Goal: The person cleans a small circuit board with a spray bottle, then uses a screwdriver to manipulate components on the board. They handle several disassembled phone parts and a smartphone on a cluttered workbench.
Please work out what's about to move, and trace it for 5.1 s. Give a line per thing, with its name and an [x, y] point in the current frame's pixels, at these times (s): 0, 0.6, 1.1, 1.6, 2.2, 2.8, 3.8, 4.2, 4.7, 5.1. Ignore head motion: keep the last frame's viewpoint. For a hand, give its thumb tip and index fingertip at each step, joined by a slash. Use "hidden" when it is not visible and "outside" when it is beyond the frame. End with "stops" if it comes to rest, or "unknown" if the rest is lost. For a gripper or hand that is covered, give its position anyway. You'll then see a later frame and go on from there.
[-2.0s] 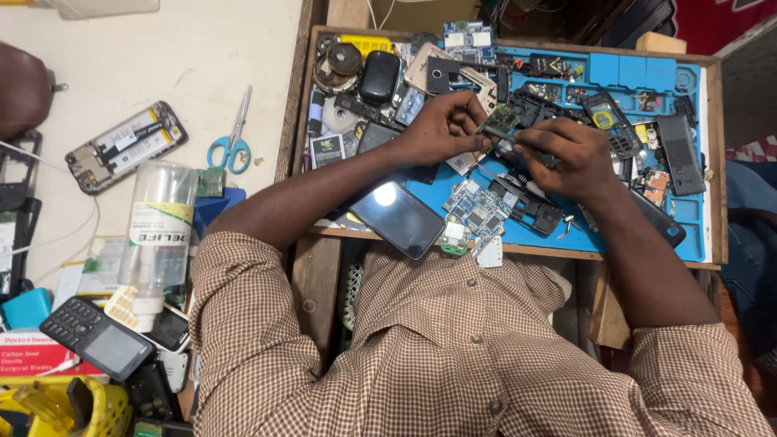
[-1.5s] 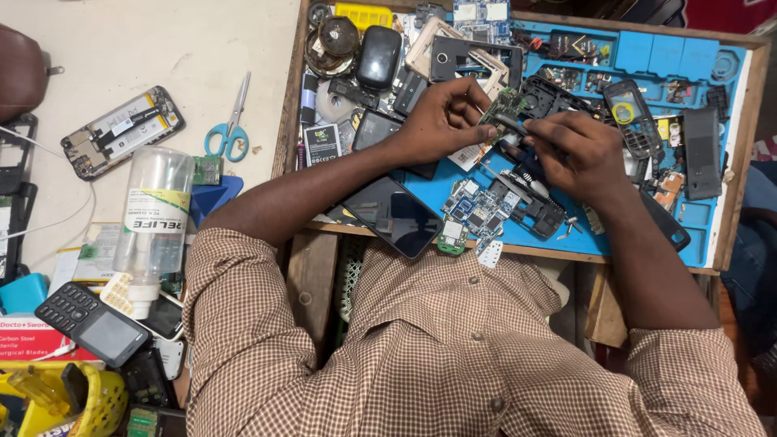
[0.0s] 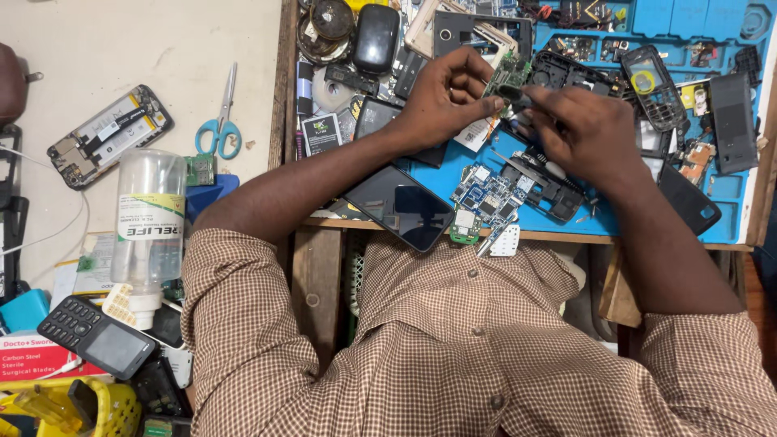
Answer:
gray and white cleaning toothbrush: [524, 100] [528, 99] [529, 88] [541, 81] [535, 84] [541, 75] [531, 95] [560, 82] [549, 92] [538, 101]
left hand: [497, 103]/[487, 84] [497, 102]/[488, 85] [496, 106]/[488, 86] [497, 101]/[491, 75] [497, 101]/[497, 70] [498, 104]/[498, 77] [499, 107]/[496, 86] [497, 103]/[501, 78] [493, 98]/[507, 72] [493, 98]/[506, 70]
right hand: [533, 112]/[529, 90] [533, 111]/[529, 89] [528, 109]/[529, 88] [540, 99]/[543, 78] [552, 97]/[544, 88] [542, 94]/[538, 80] [550, 97]/[547, 86] [577, 88]/[574, 80] [570, 98]/[562, 89] [567, 103]/[557, 92]

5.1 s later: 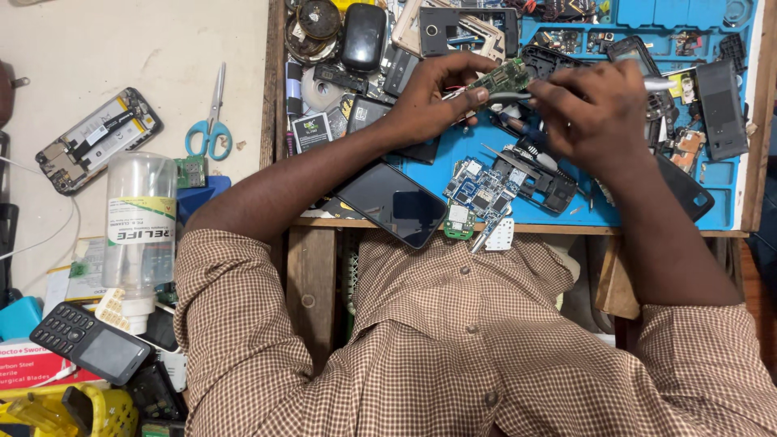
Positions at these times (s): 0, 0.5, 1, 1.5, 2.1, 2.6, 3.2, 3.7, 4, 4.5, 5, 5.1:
gray and white cleaning toothbrush: [529, 96] [554, 79] [541, 85] [540, 84] [563, 70] [542, 79] [550, 74] [546, 72] [529, 81] [509, 99] [511, 99] [520, 96]
right hand: [558, 98]/[548, 87] [563, 89]/[558, 83] [560, 94]/[552, 84] [561, 92]/[555, 78] [573, 88]/[569, 77] [565, 87]/[561, 77] [562, 77]/[562, 70] [541, 90]/[546, 81] [537, 94]/[538, 82] [525, 101]/[529, 89] [525, 101]/[529, 88] [532, 98]/[535, 86]

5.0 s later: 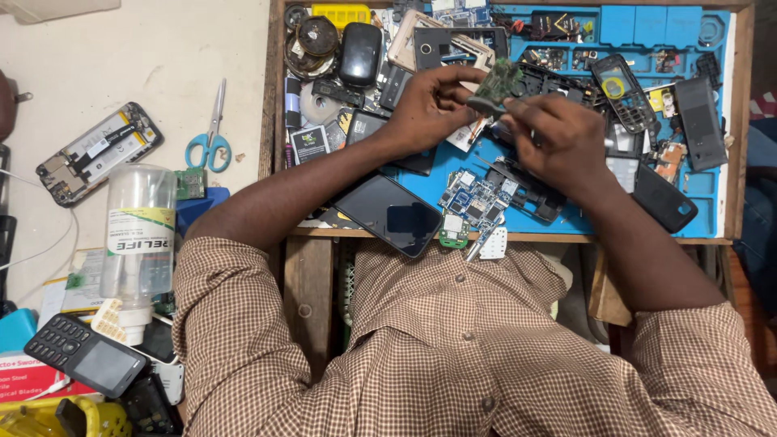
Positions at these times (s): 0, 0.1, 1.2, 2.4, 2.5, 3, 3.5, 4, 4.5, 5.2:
small green circuit board with attached screen: [498, 84] [499, 81] [498, 82] [496, 91] [493, 90] [501, 84] [493, 85] [497, 86] [500, 90] [477, 113]
gray and white cleaning toothbrush: [500, 110] [509, 107] [501, 107] [512, 109] [530, 89] [502, 108] [510, 96] [503, 105] [508, 106] [540, 106]
left hand: [482, 112]/[487, 74] [480, 111]/[486, 73] [477, 113]/[484, 73] [477, 117]/[486, 80] [478, 116]/[486, 79] [479, 113]/[487, 74] [477, 112]/[484, 74] [478, 113]/[486, 76] [480, 114]/[487, 80] [458, 106]/[466, 106]
right hand: [514, 112]/[517, 100] [520, 109]/[522, 98] [515, 112]/[520, 104] [518, 110]/[520, 104] [524, 103]/[526, 99] [516, 109]/[520, 103] [515, 106]/[518, 98] [512, 107]/[517, 95] [517, 111]/[522, 103] [545, 114]/[540, 105]

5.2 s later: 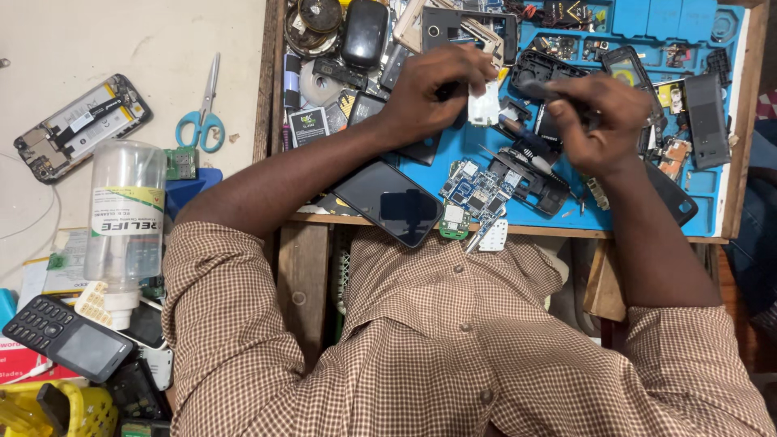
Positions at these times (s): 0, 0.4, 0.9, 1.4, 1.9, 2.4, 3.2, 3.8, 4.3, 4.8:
small green circuit board with attached screen: [484, 97] [484, 112] [489, 108] [491, 114] [490, 116] [492, 114] [503, 97] [492, 88] [490, 93] [491, 105]
gray and white cleaning toothbrush: [549, 92] [506, 103] [522, 97] [517, 100] [514, 102] [510, 127] [564, 91] [524, 89] stops
left hand: [465, 89]/[473, 89] [470, 99]/[468, 98] [469, 96]/[468, 98] [473, 104]/[468, 104] [474, 104]/[468, 106] [473, 105]/[470, 106] [492, 114]/[494, 95] [479, 81]/[489, 62] [477, 86]/[486, 50] [481, 96]/[496, 68]
right hand: [553, 101]/[550, 92] [532, 122]/[510, 108] [542, 114]/[526, 114] [542, 122]/[525, 117] [539, 124]/[519, 116] [517, 140]/[514, 123] [516, 111]/[535, 108] [533, 101]/[530, 80] [538, 103]/[529, 99] [543, 103]/[530, 100]

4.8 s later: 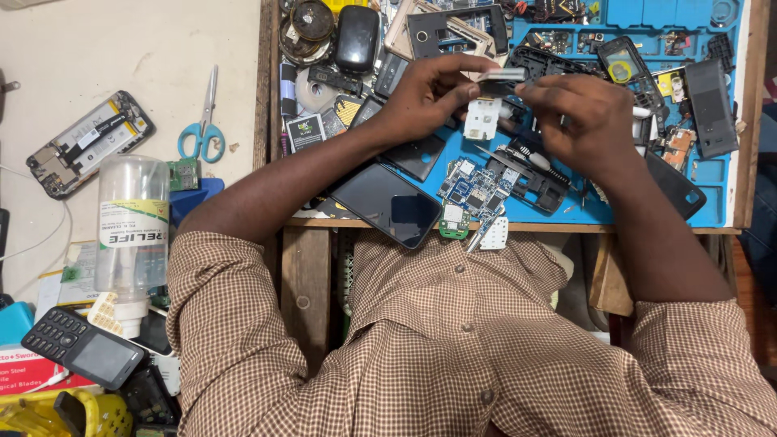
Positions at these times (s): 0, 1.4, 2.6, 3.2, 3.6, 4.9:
gray and white cleaning toothbrush: [514, 90] [518, 100] [516, 103] [508, 122] [524, 98] [511, 102]
left hand: [476, 96]/[491, 66] [474, 102]/[486, 60] [469, 107]/[480, 55] [468, 105]/[481, 51] [472, 110]/[485, 55] [478, 98]/[487, 73]
right hand: [538, 99]/[524, 97] [541, 108]/[525, 105] [539, 114]/[522, 114] [543, 120]/[524, 115] [549, 105]/[532, 103] [539, 109]/[522, 108]

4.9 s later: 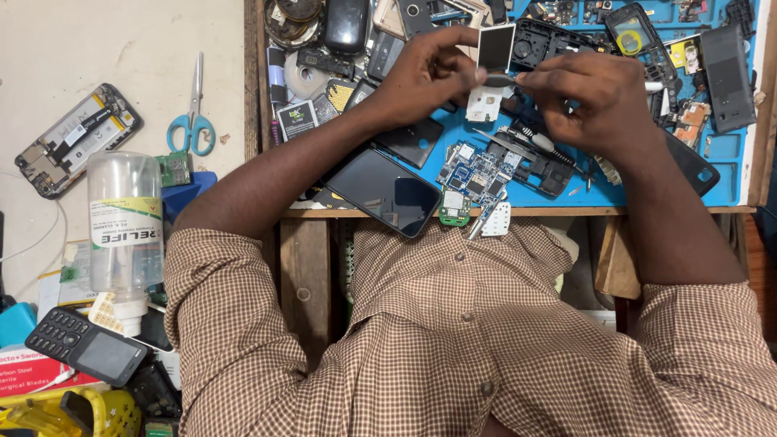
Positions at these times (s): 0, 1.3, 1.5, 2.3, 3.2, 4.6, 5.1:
small green circuit board with attached screen: [489, 80] [492, 80] [488, 79] [488, 78] [489, 73] [475, 87] [533, 57]
gray and white cleaning toothbrush: [514, 80] [505, 83] [524, 77] [528, 73] [512, 104] [521, 138] [571, 116]
left hand: [478, 77]/[488, 50] [476, 95]/[485, 16] [476, 93]/[485, 16] [478, 93]/[485, 18] [473, 90]/[477, 17] [482, 101]/[496, 31] [469, 56]/[490, 55]
right hand: [544, 88]/[526, 87] [536, 90]/[518, 88] [547, 85]/[529, 83] [554, 84]/[535, 85] [548, 98]/[532, 100] [498, 122]/[499, 98] [561, 78]/[557, 63]

